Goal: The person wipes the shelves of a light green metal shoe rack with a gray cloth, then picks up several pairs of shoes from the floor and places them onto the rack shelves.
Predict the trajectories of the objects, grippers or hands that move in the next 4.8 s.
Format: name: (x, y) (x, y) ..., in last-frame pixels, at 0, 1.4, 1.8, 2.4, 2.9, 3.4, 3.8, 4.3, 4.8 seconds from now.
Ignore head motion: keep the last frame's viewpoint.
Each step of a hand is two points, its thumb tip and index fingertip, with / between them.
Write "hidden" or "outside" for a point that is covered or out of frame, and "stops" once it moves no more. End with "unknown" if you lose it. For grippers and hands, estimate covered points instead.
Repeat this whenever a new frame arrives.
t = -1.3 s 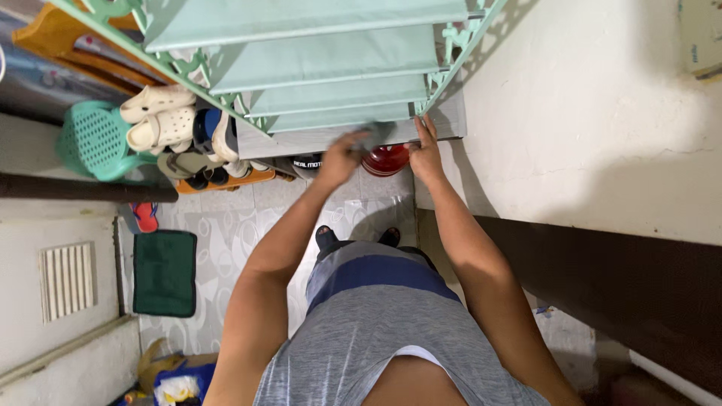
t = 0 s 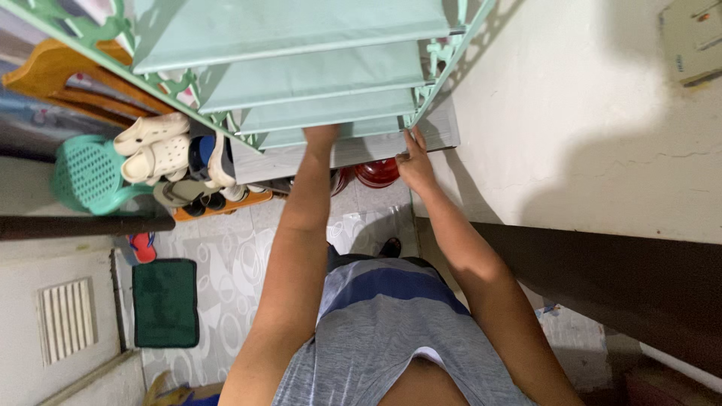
light green shoe rack: (316, 74) (316, 74) (314, 81) (321, 80) (321, 79) (305, 88) stops
left hand: (337, 107)/(327, 100) (319, 172)/(316, 164) (263, 159)/(238, 148) (268, 162)/(248, 149) (273, 167)/(246, 146) (261, 192)/(231, 173) (242, 211)/(212, 193) (214, 216)/(194, 199) (212, 197)/(198, 179)
right hand: (403, 158)/(406, 129) (438, 132)/(451, 108) (417, 139)/(425, 116) (410, 134)/(418, 118) (409, 140)/(418, 115) (360, 155)/(361, 141) (290, 186)/(282, 171) (238, 204)/(229, 190) (226, 194)/(231, 162)

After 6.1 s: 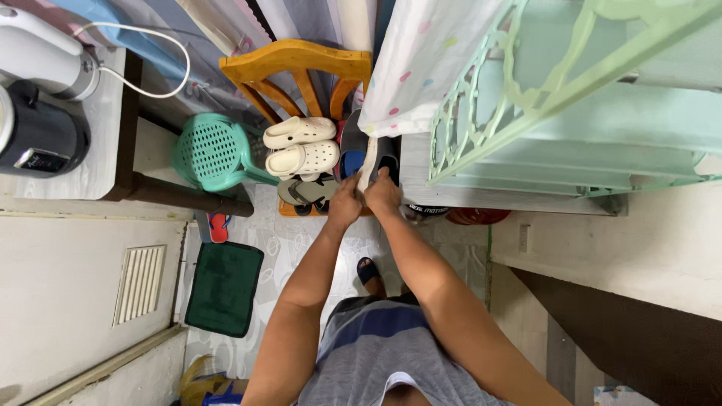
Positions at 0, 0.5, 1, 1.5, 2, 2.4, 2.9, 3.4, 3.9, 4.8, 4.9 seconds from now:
gray slip-on shoe with blue insole: (380, 160) (379, 169) (379, 178) (405, 211) (462, 252) (527, 249) (572, 228) (575, 195) (575, 188) (582, 193) (582, 193)
left hand: (358, 189)/(360, 170) (354, 186)/(352, 172) (352, 189)/(356, 185) (378, 227)/(384, 224) (463, 285)/(450, 257) (545, 310)/(542, 292) (564, 281)/(574, 263) (560, 220)/(577, 207) (562, 201)/(576, 185) (465, 184)/(460, 170) (465, 184)/(460, 170)
right hand: (372, 183)/(382, 172) (378, 185)/(387, 175) (382, 207)/(391, 196) (411, 257)/(417, 240) (484, 299)/(491, 281) (550, 304)/(561, 290) (591, 260)/(600, 244) (597, 219)/(602, 204) (606, 194)/(609, 185) (587, 212)/(602, 198) (586, 213)/(601, 198)

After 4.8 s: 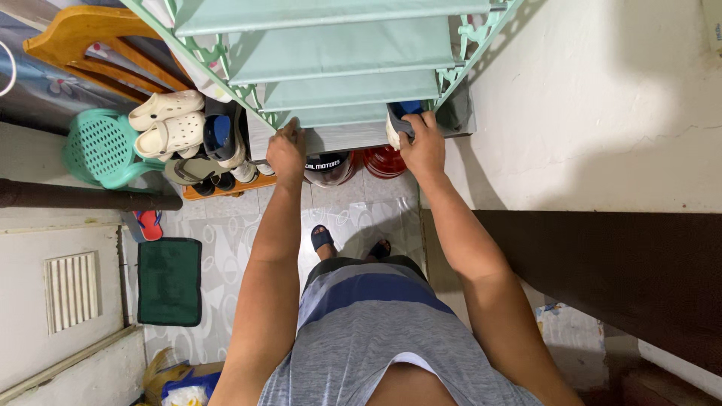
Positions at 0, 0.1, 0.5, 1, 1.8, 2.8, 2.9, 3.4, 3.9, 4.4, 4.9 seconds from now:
gray slip-on shoe with blue insole: (405, 117) (406, 117) (397, 112) (386, 117) (386, 117) (386, 117) (386, 117) (386, 117) (386, 117) (398, 119) (407, 119)
gray slip-on shoe with blue insole: (223, 132) (223, 132) (223, 132) (223, 132) (220, 132) (197, 161) (199, 169) (255, 199) (331, 157) (357, 139) (362, 125)
left hand: (302, 131)/(294, 118) (302, 132)/(295, 119) (290, 143)/(285, 136) (209, 160)/(207, 156) (209, 178)/(201, 154) (190, 178)/(173, 168) (192, 186)/(174, 174) (252, 211)/(238, 178) (324, 173)/(308, 145) (333, 143)/(331, 110) (339, 116)/(341, 101)
right hand: (400, 133)/(405, 116) (400, 135)/(405, 117) (377, 136)/(382, 114) (252, 162)/(248, 155) (217, 171)/(214, 147) (202, 200)/(201, 187) (208, 211)/(208, 198) (273, 251)/(274, 237) (337, 208)/(339, 197) (389, 146)/(408, 114) (405, 128)/(417, 127)

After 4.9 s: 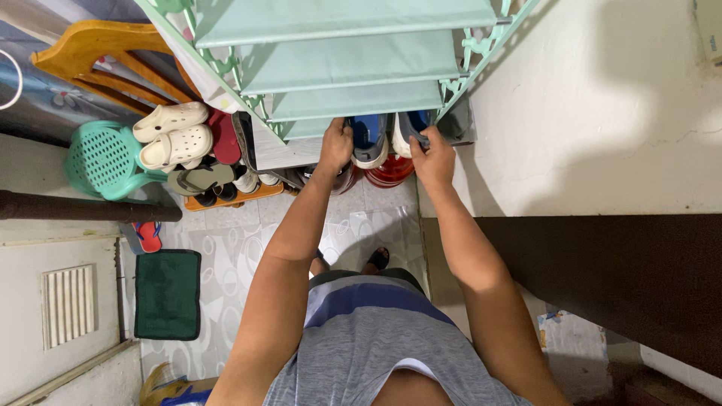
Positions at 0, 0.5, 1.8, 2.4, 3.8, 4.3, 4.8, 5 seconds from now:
gray slip-on shoe with blue insole: (413, 130) (409, 130) (394, 130) stops
gray slip-on shoe with blue insole: (368, 136) (372, 136) (354, 132) stops
cream clog: (176, 148) (176, 148) (176, 148) (170, 151) (197, 159) (268, 166) (364, 140) (392, 126)
left hand: (346, 128)/(347, 113) (353, 121)/(354, 117) (208, 184)/(208, 178) (174, 173)/(155, 163) (194, 186)/(201, 182) (291, 213)/(289, 195) (359, 210)/(356, 177) (389, 192)/(384, 151)
right hand: (411, 138)/(422, 137) (402, 141)/(410, 130) (234, 182)/(225, 174) (199, 182)/(194, 171) (211, 215)/(200, 178) (290, 205)/(292, 180) (385, 159)/(389, 144) (411, 126)/(417, 113)

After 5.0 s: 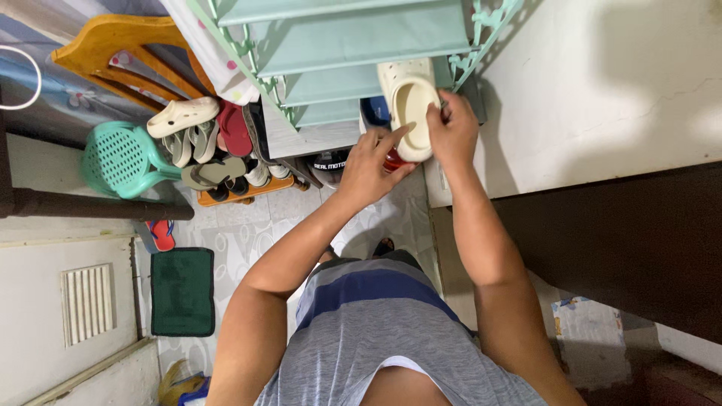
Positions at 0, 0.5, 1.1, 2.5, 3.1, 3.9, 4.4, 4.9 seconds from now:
cream clog: (411, 107) (433, 93) (435, 87) (406, 88) stops
cream clog: (183, 116) (183, 116) (183, 116) (183, 116) (183, 116) (180, 120) (175, 120) (159, 112)
left hand: (412, 168)/(408, 127) (429, 143)/(427, 105) (433, 123)/(428, 88) (266, 162)/(261, 155) (173, 164)/(168, 159) (172, 136)/(161, 121) (167, 130)/(163, 126) (161, 143)/(157, 138)
right hand: (432, 105)/(438, 91) (452, 79)/(456, 69) (452, 84)/(459, 66) (285, 152)/(275, 143) (203, 161)/(195, 150) (181, 144)/(182, 135) (180, 142)/(182, 133) (169, 135)/(185, 133)

